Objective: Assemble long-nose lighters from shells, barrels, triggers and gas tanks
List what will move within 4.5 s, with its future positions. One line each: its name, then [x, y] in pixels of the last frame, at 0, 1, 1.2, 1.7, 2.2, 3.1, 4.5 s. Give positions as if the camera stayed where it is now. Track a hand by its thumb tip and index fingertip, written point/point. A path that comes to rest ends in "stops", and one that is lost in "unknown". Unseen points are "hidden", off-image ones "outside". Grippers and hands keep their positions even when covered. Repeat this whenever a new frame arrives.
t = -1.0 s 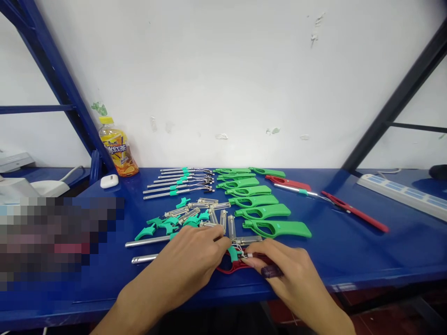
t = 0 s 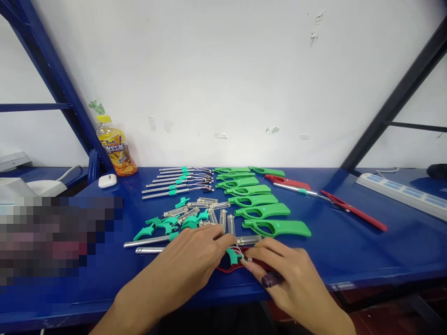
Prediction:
left hand: [214, 250]/[231, 251] [211, 248]/[219, 258] [212, 246]/[219, 257] [212, 246]/[220, 258] [208, 245]/[220, 258] [201, 249]/[225, 257] [224, 262]/[226, 260]
right hand: [247, 262]/[242, 264] [247, 258]/[243, 262] [246, 258]/[243, 262] [247, 258]/[244, 263] [246, 260]/[246, 262] [249, 260]/[243, 264] [259, 265]/[235, 260]

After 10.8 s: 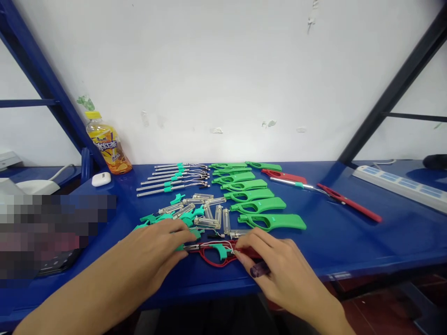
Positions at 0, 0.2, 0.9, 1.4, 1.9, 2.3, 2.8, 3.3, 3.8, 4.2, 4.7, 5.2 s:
red lighter shell with metal barrel and green trigger: [220, 251] [220, 251] [219, 253] [220, 251] [221, 252] [221, 252] [221, 252] [221, 252] [220, 256] [232, 261] stops
clear gas tank: [242, 233] [242, 233] [242, 233] [242, 233] [242, 233] [241, 236] [244, 237] [244, 238] [244, 239] [245, 237] [248, 236] [256, 236]
left hand: [185, 249]/[201, 244] [188, 249]/[202, 247] [189, 244]/[200, 264] [188, 244]/[203, 262] [198, 231]/[201, 243] [206, 238]/[210, 247] [199, 229]/[206, 237] [185, 235]/[190, 246] [190, 237]/[194, 245] [194, 231]/[193, 241] [205, 224]/[212, 228] [223, 234]/[242, 237]
right hand: [240, 255]/[234, 254] [240, 255]/[233, 253] [239, 254]/[233, 256] [239, 254]/[234, 257] [255, 231]/[245, 225] [252, 235]/[241, 229] [249, 236]/[244, 235] [249, 236]/[246, 238] [247, 238]/[246, 238] [247, 239]/[243, 236] [251, 235]/[248, 236] [258, 238]/[251, 227]

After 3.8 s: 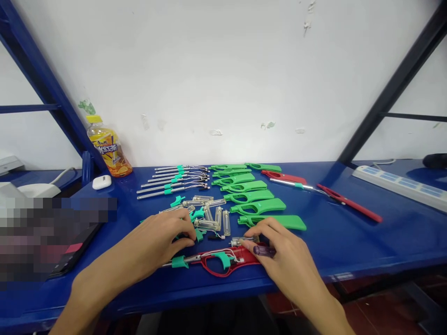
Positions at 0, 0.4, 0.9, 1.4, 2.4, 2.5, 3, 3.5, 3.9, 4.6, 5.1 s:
red lighter shell with metal barrel and green trigger: [221, 258] [232, 263] stops
clear gas tank: [244, 241] [245, 239] [248, 238] [255, 237] [253, 248] [253, 249] [253, 247] [252, 249] [252, 248] [251, 251] [253, 260]
left hand: [190, 239]/[195, 247] [194, 233]/[194, 243] [205, 226]/[212, 230] [223, 236]/[242, 239] [233, 235]/[225, 256] [235, 234]/[226, 256] [240, 230]/[225, 252] [238, 228]/[224, 251] [240, 228]/[225, 252] [245, 236]/[237, 245] [248, 243]/[237, 260]
right hand: [247, 239]/[247, 240] [247, 240]/[244, 238] [251, 236]/[248, 238] [258, 240]/[251, 228] [254, 250]/[246, 242] [254, 250]/[247, 244] [256, 249]/[249, 246] [254, 250]/[247, 248] [255, 251]/[249, 247] [258, 253]/[246, 247] [262, 258]/[246, 251]

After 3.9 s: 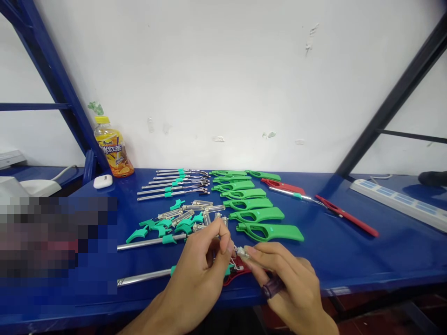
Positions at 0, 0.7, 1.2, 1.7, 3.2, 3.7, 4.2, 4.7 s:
red lighter shell with metal barrel and green trigger: [231, 268] [231, 268] [231, 268] [231, 268] hidden [219, 268] stops
clear gas tank: [250, 256] [249, 259] [251, 268] [247, 268] [261, 251] [257, 265] [253, 264] [245, 269]
left hand: [239, 235]/[223, 259] [244, 244]/[235, 252] [247, 250]/[235, 267] [246, 254]/[231, 262] unknown
right hand: [253, 259]/[246, 254] [255, 261]/[244, 255] [259, 267]/[244, 259] [260, 266]/[242, 265] [260, 250]/[247, 245] [251, 263]/[236, 259] [253, 265]/[230, 262] [265, 262]/[231, 260]

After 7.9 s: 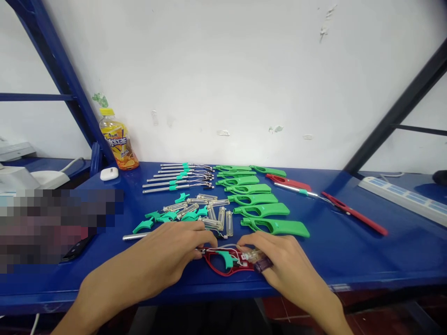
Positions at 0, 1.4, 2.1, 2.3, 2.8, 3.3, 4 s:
left hand: [198, 250]/[213, 256] [195, 249]/[210, 261] [198, 250]/[201, 262] [197, 248]/[199, 262] [200, 251]/[200, 265] [198, 251]/[206, 260] [202, 245]/[211, 253]

